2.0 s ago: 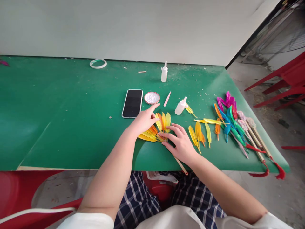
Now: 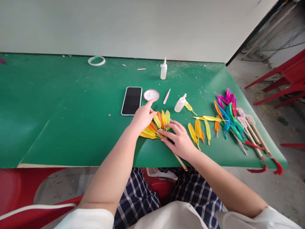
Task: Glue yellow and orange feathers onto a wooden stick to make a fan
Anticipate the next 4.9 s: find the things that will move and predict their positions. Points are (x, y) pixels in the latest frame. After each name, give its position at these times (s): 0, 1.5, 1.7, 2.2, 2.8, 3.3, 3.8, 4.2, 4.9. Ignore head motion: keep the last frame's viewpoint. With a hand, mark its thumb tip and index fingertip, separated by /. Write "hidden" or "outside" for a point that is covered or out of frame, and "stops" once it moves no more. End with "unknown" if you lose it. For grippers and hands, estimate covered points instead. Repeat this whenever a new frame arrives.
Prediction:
yellow feather: (193, 134) (193, 134) (193, 134) (193, 134) (193, 134) (193, 134) (193, 134) (193, 134) (181, 134)
left hand: (156, 112)/(158, 100) (155, 111)/(156, 99) (156, 112)/(158, 99) (156, 112)/(158, 99) (155, 108)/(154, 95) (134, 94)/(131, 83) (141, 97)/(138, 86) (145, 99)/(143, 90) (176, 114)/(175, 114)
right hand: (164, 139)/(159, 132) (165, 139)/(160, 131) (165, 139)/(160, 131) (165, 139)/(159, 131) (165, 138)/(159, 132) (166, 139)/(159, 132) (182, 135)/(177, 128) (200, 149)/(200, 147) (195, 148)/(193, 146)

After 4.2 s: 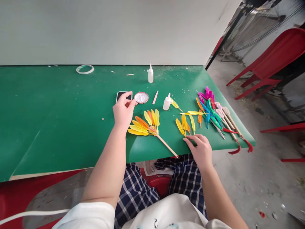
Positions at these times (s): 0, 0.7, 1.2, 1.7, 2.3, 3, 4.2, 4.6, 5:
yellow feather: (180, 127) (169, 127) (163, 128) (162, 131) (158, 124) (143, 120) (146, 117) (148, 119) (146, 117)
left hand: (135, 100)/(132, 93) (161, 110)/(161, 111) (163, 122)/(164, 117) (164, 126)/(166, 121) (155, 118)/(157, 109) (142, 115)/(144, 106) (146, 110)/(148, 103) (148, 112)/(149, 103) (146, 108)/(147, 102)
right hand: (186, 139)/(187, 137) (181, 137)/(179, 136) (177, 137)/(176, 133) (170, 141)/(168, 140) (168, 134)/(165, 133) (156, 133)/(153, 128) (154, 136)/(151, 129) stops

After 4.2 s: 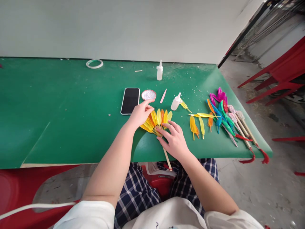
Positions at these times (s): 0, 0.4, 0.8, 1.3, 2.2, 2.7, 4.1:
yellow feather: (153, 116) (154, 118) (153, 116) (148, 114) (155, 115) (145, 100) (170, 126)
translucent glue bottle with yellow label: (176, 102) (176, 102) (176, 102) (176, 102) (176, 102) (176, 102) (237, 105)
left hand: (153, 109)/(155, 101) (155, 111)/(157, 101) (153, 107)/(155, 100) (147, 103)/(150, 96) (157, 112)/(158, 99) (143, 96)/(144, 96) (167, 119)/(174, 121)
right hand: (160, 137)/(157, 129) (160, 138)/(157, 129) (159, 138)/(157, 129) (159, 138)/(157, 129) (160, 138)/(157, 129) (183, 112)/(188, 99) (262, 91)/(236, 103)

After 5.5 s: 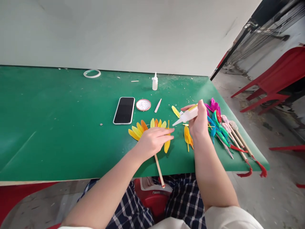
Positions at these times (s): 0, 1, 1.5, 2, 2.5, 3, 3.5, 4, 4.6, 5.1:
translucent glue bottle with yellow label: (189, 114) (191, 115) (196, 113) (188, 115) (187, 114) (203, 112) (193, 112) (188, 115) (186, 114) (190, 114)
left hand: (168, 138)/(174, 138) (170, 141)/(177, 141) stops
right hand: (202, 101)/(185, 109) (201, 100)/(192, 108) (200, 103)/(194, 99) (197, 102)/(185, 111) (195, 101)/(184, 112) (215, 99)/(204, 107) (190, 105)/(192, 101) (195, 101)/(185, 112) (192, 102)/(187, 114) (190, 102)/(188, 106)

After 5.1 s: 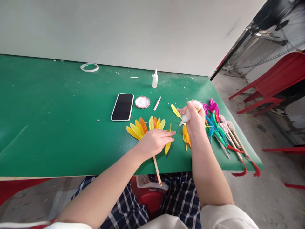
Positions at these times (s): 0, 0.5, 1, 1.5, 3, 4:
right hand: (191, 100)/(188, 105) (193, 101)/(184, 107) (189, 103)/(186, 108) (202, 99)/(188, 111) (199, 99)/(185, 110) (197, 101)/(186, 111)

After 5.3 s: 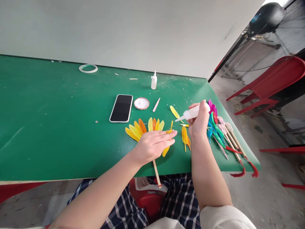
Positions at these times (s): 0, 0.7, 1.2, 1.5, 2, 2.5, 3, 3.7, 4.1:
yellow feather: (166, 148) (167, 147) (167, 148) (167, 147) (167, 148) (146, 120) (144, 117) (145, 124) (146, 125)
translucent glue bottle with yellow label: (192, 113) (190, 116) (189, 117) (187, 118) (188, 114) (188, 104) (172, 114) stops
left hand: (169, 142)/(177, 142) (169, 142)/(176, 142) (167, 142)/(176, 142) (168, 142)/(176, 142) (168, 142)/(177, 143) (152, 120)/(157, 115) (147, 116)/(145, 112) (147, 116)/(146, 111) (147, 117)/(147, 113)
right hand: (206, 100)/(192, 109) (200, 106)/(187, 113) (199, 106)/(187, 113) (197, 107)/(186, 114) (196, 103)/(187, 111) (190, 103)/(190, 102) (168, 117)/(172, 111) (162, 137)/(162, 127) (151, 146)/(149, 138)

